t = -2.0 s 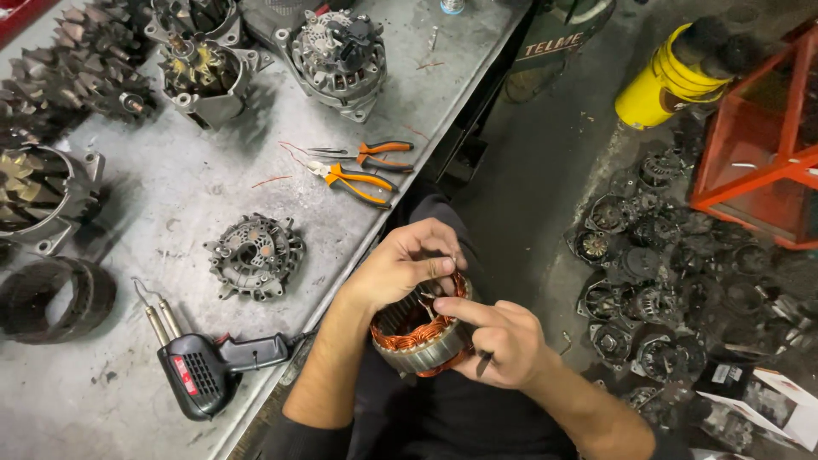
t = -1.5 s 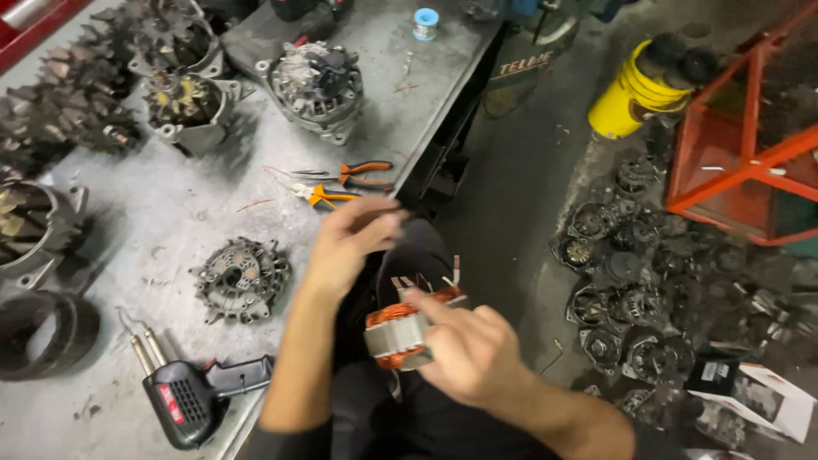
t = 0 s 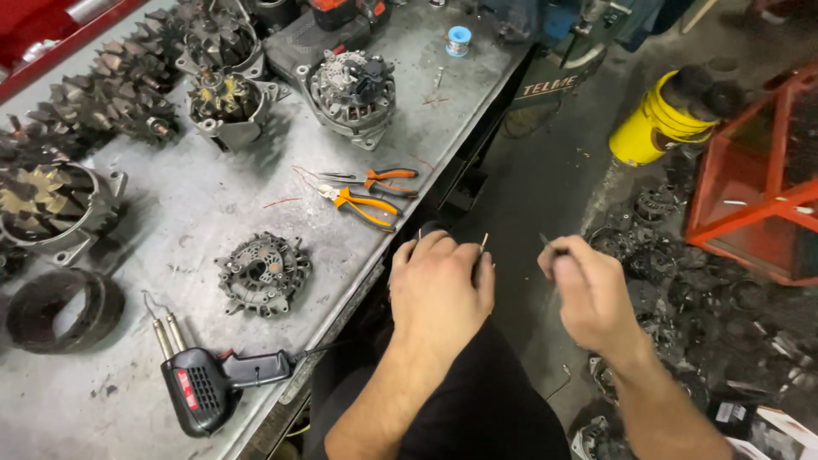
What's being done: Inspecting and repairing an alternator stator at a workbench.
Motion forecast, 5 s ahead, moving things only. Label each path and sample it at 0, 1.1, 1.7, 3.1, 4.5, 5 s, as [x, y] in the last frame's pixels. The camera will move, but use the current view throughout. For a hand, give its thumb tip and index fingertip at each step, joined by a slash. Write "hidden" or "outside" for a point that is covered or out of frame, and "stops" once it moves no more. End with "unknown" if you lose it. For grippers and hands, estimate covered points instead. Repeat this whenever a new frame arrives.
copper-wound alternator stator: [441, 275] [455, 285] [460, 290] [455, 301] [449, 291] [450, 292]
small dark scraper blade: [550, 247] [562, 253] [541, 273] [559, 280] hidden [469, 238]
left hand: [486, 258]/[477, 255] [509, 267]/[505, 267] [515, 271]/[507, 272] [514, 276]/[507, 277] [445, 249]/[444, 242] [444, 250]/[447, 238]
right hand: [561, 257]/[544, 270] [543, 252]/[555, 252] [539, 268]/[554, 273] [548, 255]/[560, 258] [455, 340]/[479, 310] [464, 228]/[483, 227]

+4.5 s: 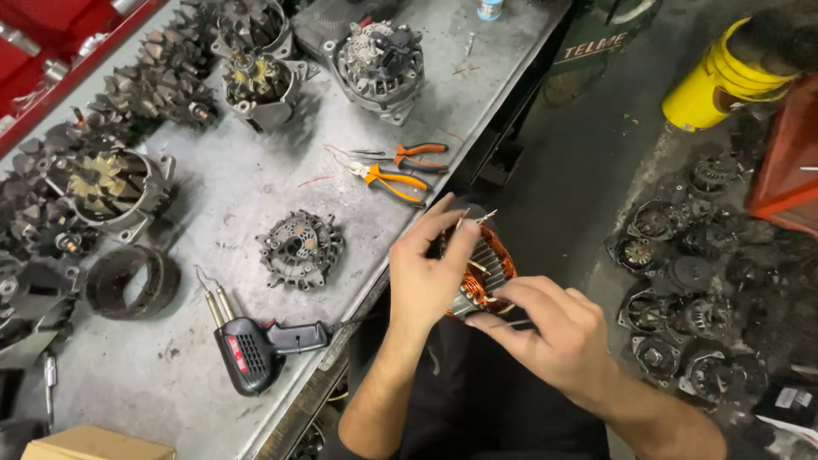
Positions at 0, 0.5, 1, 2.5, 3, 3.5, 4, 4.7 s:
copper-wound alternator stator: [470, 271] [472, 272] [465, 273] [483, 257] [488, 255] [490, 258] [486, 255] [460, 300]
small dark scraper blade: hidden [493, 216] hidden hidden hidden hidden hidden [504, 265]
left hand: [466, 227]/[465, 220] [465, 228]/[468, 216] [460, 228]/[462, 215] [472, 217]/[475, 208] [479, 221]/[480, 210] [474, 226]/[476, 215] [467, 229]/[467, 216] [441, 258]/[442, 247]
right hand: [476, 319]/[501, 291] [487, 205]/[508, 204] [494, 200]/[515, 209] [504, 202]/[531, 198] [510, 208]/[536, 205] [503, 206]/[532, 201] [492, 206]/[521, 204] [512, 272]/[517, 282]

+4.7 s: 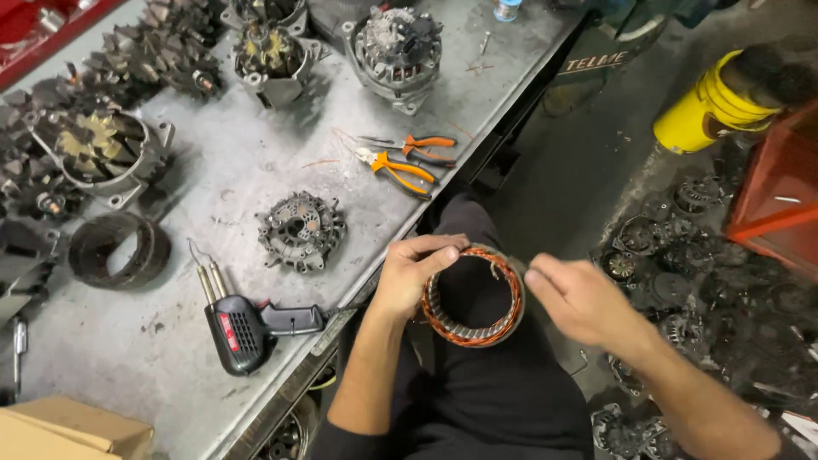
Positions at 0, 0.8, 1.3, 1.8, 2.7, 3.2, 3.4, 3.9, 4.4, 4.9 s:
copper-wound alternator stator: [473, 296] [475, 307] [475, 296] [481, 302] [470, 309] [467, 309] [465, 313] [468, 319] [459, 315] [487, 317]
small dark scraper blade: [520, 266] [525, 259] [529, 255] [542, 267] [525, 272] [506, 260] [481, 269] [496, 267] [511, 266] [526, 265]
left hand: [459, 253]/[459, 243] [465, 261]/[464, 251] [430, 285]/[435, 265] [452, 280]/[448, 263] [470, 271]/[468, 261] [475, 280]/[475, 265] [473, 289]/[474, 275] [477, 299]/[476, 285] [471, 297]/[469, 284] [509, 280]/[500, 257]
right hand: [529, 273]/[531, 284] [476, 229]/[497, 227] [494, 303]/[509, 258] [508, 289]/[530, 289] [481, 266]/[519, 285] [504, 257]/[496, 257] [481, 254]/[481, 246] [438, 221]/[432, 211] [473, 250]/[503, 249] [503, 292]/[511, 265]

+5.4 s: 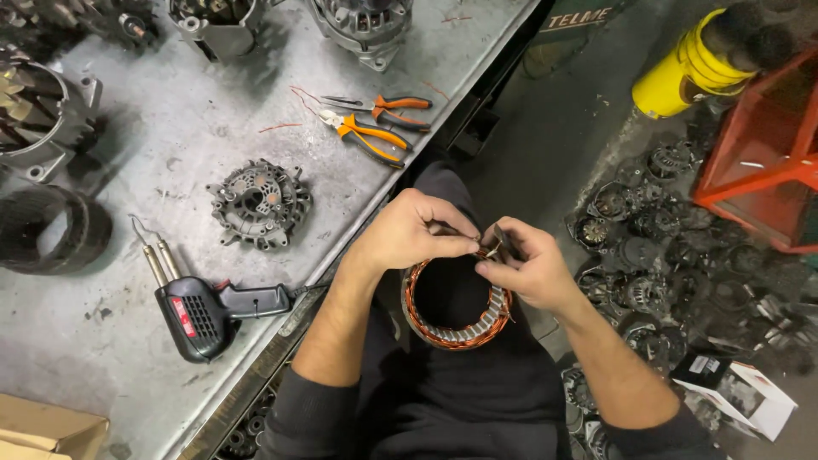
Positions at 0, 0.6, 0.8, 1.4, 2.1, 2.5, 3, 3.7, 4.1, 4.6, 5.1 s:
copper-wound alternator stator: [458, 295] [464, 295] [462, 299] [466, 301] [468, 302] [472, 297] [470, 303] [470, 307] [471, 304] [481, 305] [486, 303]
small dark scraper blade: [504, 241] [527, 255] [526, 278] [506, 249] [505, 243] [502, 244] [499, 245] [501, 250] hidden hidden hidden
left hand: [469, 251]/[471, 235] [471, 259]/[467, 249] [471, 262]/[466, 252] [480, 268]/[479, 255] [483, 258]/[481, 243] [488, 257]/[486, 241] [484, 260]/[483, 243] [485, 262]/[482, 246] [490, 263]/[485, 249] [499, 257]/[492, 245] [499, 255]/[493, 242]
right hand: [477, 272]/[486, 248] [494, 267]/[500, 251] [502, 274]/[498, 267] [510, 243]/[502, 233] [522, 234]/[529, 222] [522, 220]/[531, 210] [515, 234]/[523, 224] [512, 239]/[525, 232] [518, 227]/[525, 218] [519, 241]/[506, 228] [514, 232]/[508, 224]

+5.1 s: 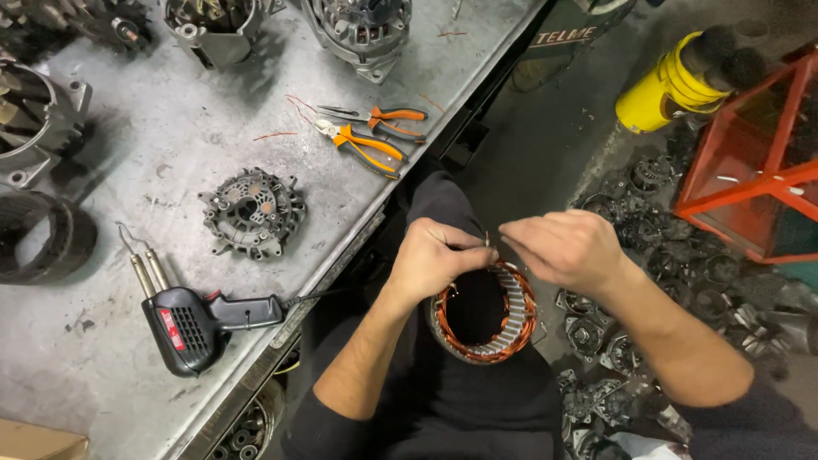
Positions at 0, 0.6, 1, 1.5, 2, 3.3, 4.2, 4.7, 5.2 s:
copper-wound alternator stator: [482, 309] [483, 314] [483, 310] [480, 316] [475, 306] [461, 315] [500, 305] [478, 285] [496, 306]
small dark scraper blade: hidden [525, 218] [519, 219] [511, 220] [526, 222] [515, 281] hidden hidden [561, 266]
left hand: [495, 261]/[489, 248] [496, 265]/[489, 252] [497, 268]/[489, 255] [493, 264]/[487, 251] [488, 263]/[483, 248] [410, 280]/[410, 262] [500, 292]/[481, 254] [487, 246]/[481, 249] [526, 274]/[519, 277]
right hand: [511, 238]/[505, 231] [524, 229]/[519, 220] [519, 237]/[516, 228] [515, 228]/[511, 219] [522, 224]/[518, 214] [505, 299]/[488, 270] [463, 356]/[486, 321] [445, 363]/[447, 341] [542, 277]/[537, 259]

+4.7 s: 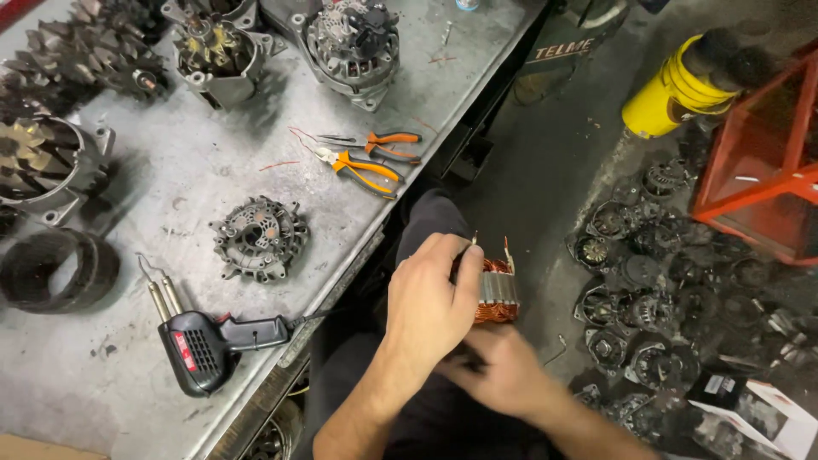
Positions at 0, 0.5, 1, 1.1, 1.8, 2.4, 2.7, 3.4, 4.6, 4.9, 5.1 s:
copper-wound alternator stator: [470, 291] [485, 310] [486, 308] [485, 307] [485, 305] [494, 310] [496, 310] [467, 273] stops
small dark scraper blade: hidden [550, 269] [544, 246] [544, 250] [555, 274] [576, 262] [598, 243] [551, 248] [556, 258] [563, 253] [565, 251]
left hand: [473, 253]/[470, 256] [512, 278]/[507, 281] [514, 280]/[508, 271] [509, 275]/[507, 264] [531, 281]/[523, 280] [541, 284]/[530, 291] [541, 285]/[529, 296] [523, 252]/[518, 247] [521, 251]/[520, 242] [524, 252]/[519, 246] [524, 256]/[519, 251]
right hand: [444, 370]/[446, 349] [532, 281]/[526, 264] [532, 263]/[522, 260] [555, 261]/[540, 255] [556, 262]/[568, 257] [579, 256]/[589, 260] [587, 251]/[608, 273] [553, 241]/[564, 242] [560, 237]/[585, 259] [562, 241]/[582, 255] [565, 235]/[592, 253]

